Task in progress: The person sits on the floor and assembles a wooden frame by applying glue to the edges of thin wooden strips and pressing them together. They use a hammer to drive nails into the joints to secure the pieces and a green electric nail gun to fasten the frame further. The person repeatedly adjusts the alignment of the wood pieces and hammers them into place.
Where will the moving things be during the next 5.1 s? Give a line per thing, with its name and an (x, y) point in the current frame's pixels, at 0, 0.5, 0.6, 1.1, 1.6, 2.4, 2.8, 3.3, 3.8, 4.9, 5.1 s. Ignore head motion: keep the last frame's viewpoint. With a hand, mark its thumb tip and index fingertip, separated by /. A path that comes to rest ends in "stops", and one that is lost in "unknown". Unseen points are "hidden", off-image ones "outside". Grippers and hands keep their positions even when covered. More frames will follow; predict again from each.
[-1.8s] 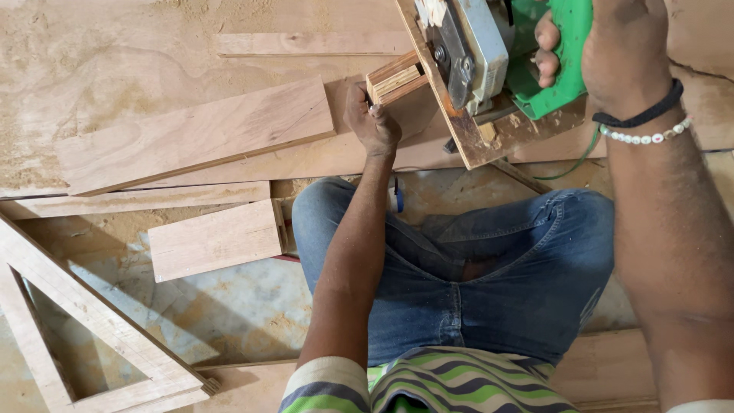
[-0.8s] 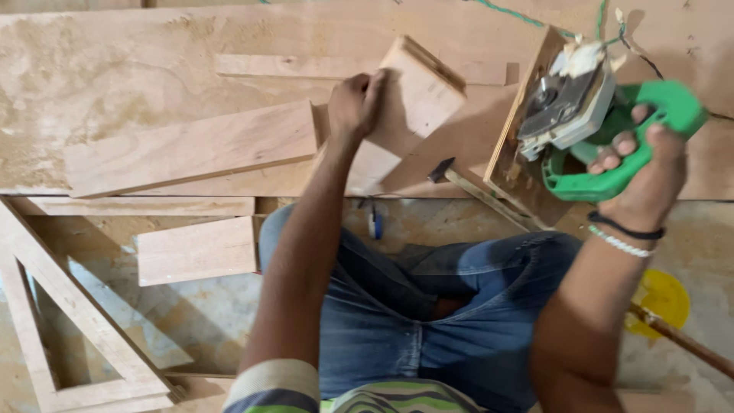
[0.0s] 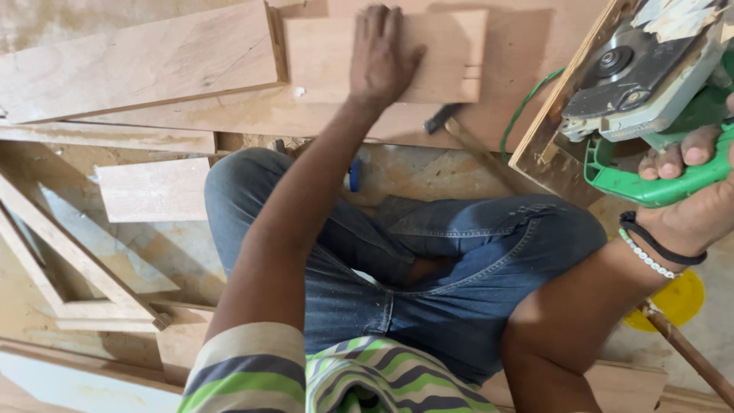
green circular saw: (642, 98) (630, 109) (623, 104) (534, 76) (519, 66) (537, 59) (556, 67) (654, 93) (677, 102) (658, 114) (658, 114)
layered plywood block: (388, 57) (382, 60) (382, 60) (384, 60) (384, 65) (383, 61) (387, 60) (393, 55) (393, 48) (378, 39) (372, 34)
wooden-handled hammer: (473, 147) (470, 156) (474, 168) (473, 170) (473, 170) (473, 170) (473, 170) (473, 170) (473, 170) (527, 92) (479, 128)
left hand: (419, 44)/(391, 2) (451, 166)/(445, 151) (438, 156)/(431, 137) (380, 111)/(364, 29) (378, 114)/(364, 39) (369, 120)/(362, 25) (370, 120)/(364, 26) (385, 113)/(367, 13) (384, 107)/(360, 8) (383, 113)/(338, 24) (384, 111)/(335, 21)
right hand: outside/(717, 128) outside/(696, 135) outside/(680, 121) (656, 48)/(601, 62) (637, 62)/(593, 69) (656, 42)/(609, 44) (634, 66)/(630, 55) outside/(728, 115) (667, 123)/(638, 122) (511, 90)/(511, 97) (471, 116)/(470, 130)

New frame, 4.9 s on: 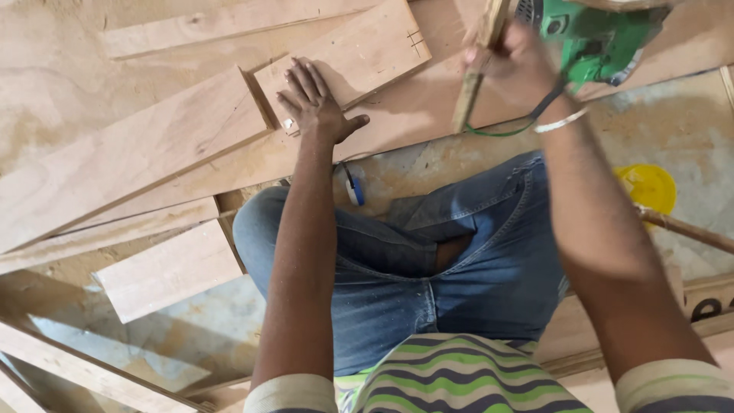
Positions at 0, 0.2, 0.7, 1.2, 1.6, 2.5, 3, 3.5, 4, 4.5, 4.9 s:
layered plywood block: (344, 63) (338, 61) (340, 69) (346, 65) (344, 64) (343, 61) (343, 68) (356, 68) (359, 75) (359, 82) (364, 82)
wooden-handled hammer: (482, 55) (453, 102) (467, 68) (476, 60) (452, 72) (462, 56) (486, 36) (513, 61) stops
left hand: (367, 123)/(306, 65) (368, 121)/(303, 63) (370, 123)/(309, 63) (372, 119)/(310, 60) (371, 116)/(309, 56) (371, 117)/(307, 55) (367, 105)/(322, 32) (380, 109)/(348, 37) (381, 114)/(347, 43) (380, 117)/(346, 47) (386, 115)/(346, 53)
right hand: (469, 56)/(471, 63) (443, 94)/(446, 107) (454, 53)/(463, 37) (463, 40)/(465, 47) (439, 85)/(444, 85) (449, 68)/(456, 66) (459, 75)/(474, 57) (416, 75)/(420, 68) (423, 70)/(418, 67) (438, 63)/(445, 64) (413, 76)/(406, 76)

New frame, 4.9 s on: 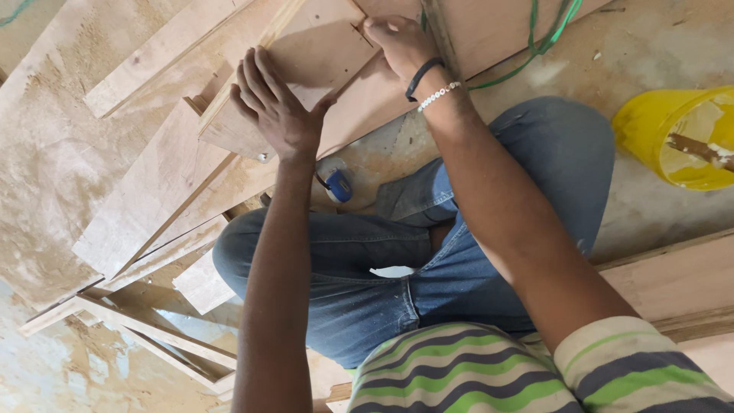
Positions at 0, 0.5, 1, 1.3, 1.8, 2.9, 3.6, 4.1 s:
layered plywood block: (296, 71) (297, 75) (297, 80) (298, 83) (317, 95) (297, 59) (311, 57) (327, 53)
left hand: (341, 94)/(255, 52) (343, 102)/(260, 50) (341, 105)/(261, 48) (340, 102)/(259, 52) (327, 109)/(279, 67) (350, 88)/(283, 31) (347, 68)/(293, 24) (352, 63)/(304, 27)
right hand: (371, 28)/(367, 28) (372, 41)/(371, 30) (370, 30)/(372, 30) outside/(410, 13) outside outside outside outside

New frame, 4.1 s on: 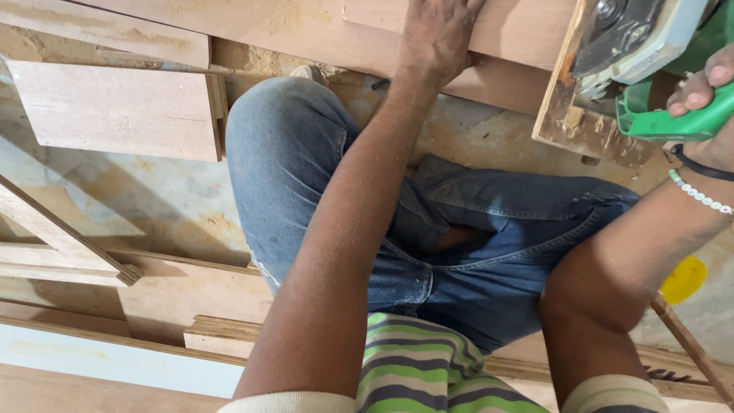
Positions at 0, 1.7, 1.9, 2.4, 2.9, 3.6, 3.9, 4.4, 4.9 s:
green circular saw: (642, 67) outside outside outside outside stops
layered plywood block: (470, 28) (464, 12) (463, 5) (474, 10) (469, 11) (469, 6) (466, 3) (466, 8) (464, 11)
wooden-handled hammer: (589, 159) (589, 159) (589, 159) (589, 159) (589, 159) (622, 118) outside (654, 133) (680, 123)
left hand: (478, 58)/outside (473, 78)/outside (474, 76)/outside (472, 85)/outside (473, 85)/outside (478, 77)/outside stops
right hand: outside/(713, 105) outside outside (727, 99)/(719, 86) (712, 129)/(707, 126) (559, 150)/(575, 131) (637, 152)/(706, 140) (583, 139)/(589, 126) (594, 126)/(663, 122)

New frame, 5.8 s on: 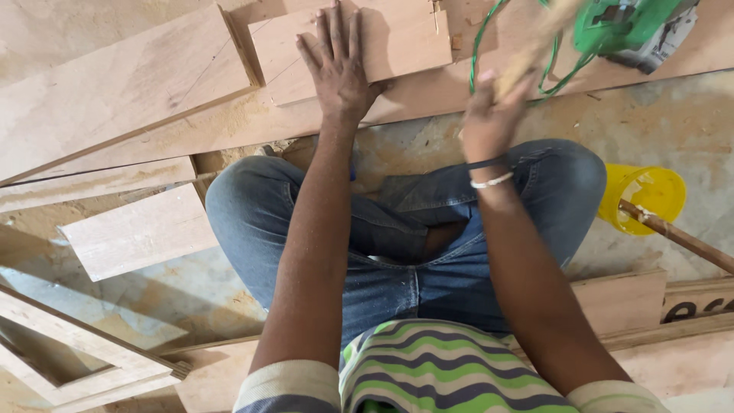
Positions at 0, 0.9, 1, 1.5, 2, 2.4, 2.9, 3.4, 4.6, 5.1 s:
layered plywood block: (351, 48) (355, 44) (354, 48) (391, 87) (402, 87) (397, 90) (387, 80) (400, 71) (398, 87) (424, 70)
wooden-handled hammer: (533, 52) (475, 42) (473, 38) (447, 12) stops
left hand: (390, 85)/(354, 9) (385, 102)/(354, 1) (382, 101)/outside (391, 137)/(385, 41) (402, 140)/(365, 43) (399, 145)/(374, 48) (399, 135)/(371, 41) (400, 134)/(359, 32) (389, 129)/(361, 80) (393, 116)/(387, 86)
right hand: (481, 81)/(516, 63) (459, 94)/(477, 75) (458, 96)/(478, 73) (496, 73)/(484, 70) (550, 128)/(533, 110) (456, 121)/(485, 97) (429, 108)/(444, 111) (494, 135)/(517, 114) (460, 115)/(486, 83) (445, 106)/(443, 90)

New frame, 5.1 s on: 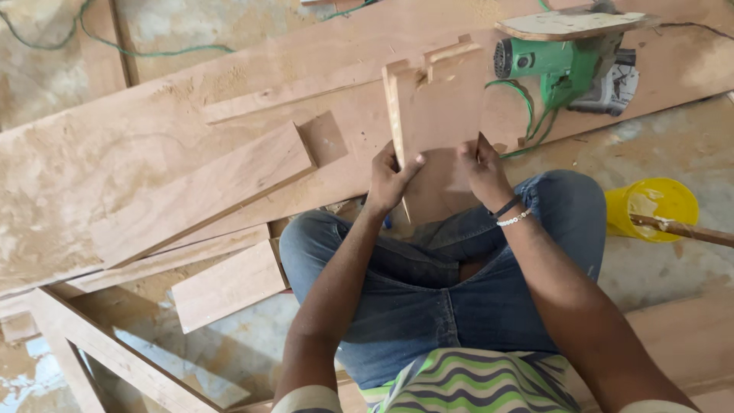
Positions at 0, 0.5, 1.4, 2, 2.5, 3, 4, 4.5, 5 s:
layered plywood block: (438, 126) (445, 139) (438, 130) (442, 121) (442, 113) (421, 125) (374, 127) stops
wooden-handled hammer: (447, 93) (447, 93) (447, 93) (447, 93) (447, 93) (447, 93) (462, 136) (458, 120) (510, 88)
left hand: (422, 158)/(415, 144) (437, 159)/(424, 148) (432, 163)/(416, 139) (419, 158)/(405, 143) (466, 162)/(407, 145) (422, 164)/(397, 155) (378, 147)/(354, 132) (379, 142)/(353, 122) (370, 139)/(354, 124)
right hand: (461, 146)/(458, 139) (473, 142)/(460, 141) (456, 148)/(458, 128) (457, 172)/(487, 123) (453, 175)/(488, 127) (449, 160)/(444, 146) (477, 151)/(465, 160) (452, 139)/(461, 138) (473, 121)/(476, 115)

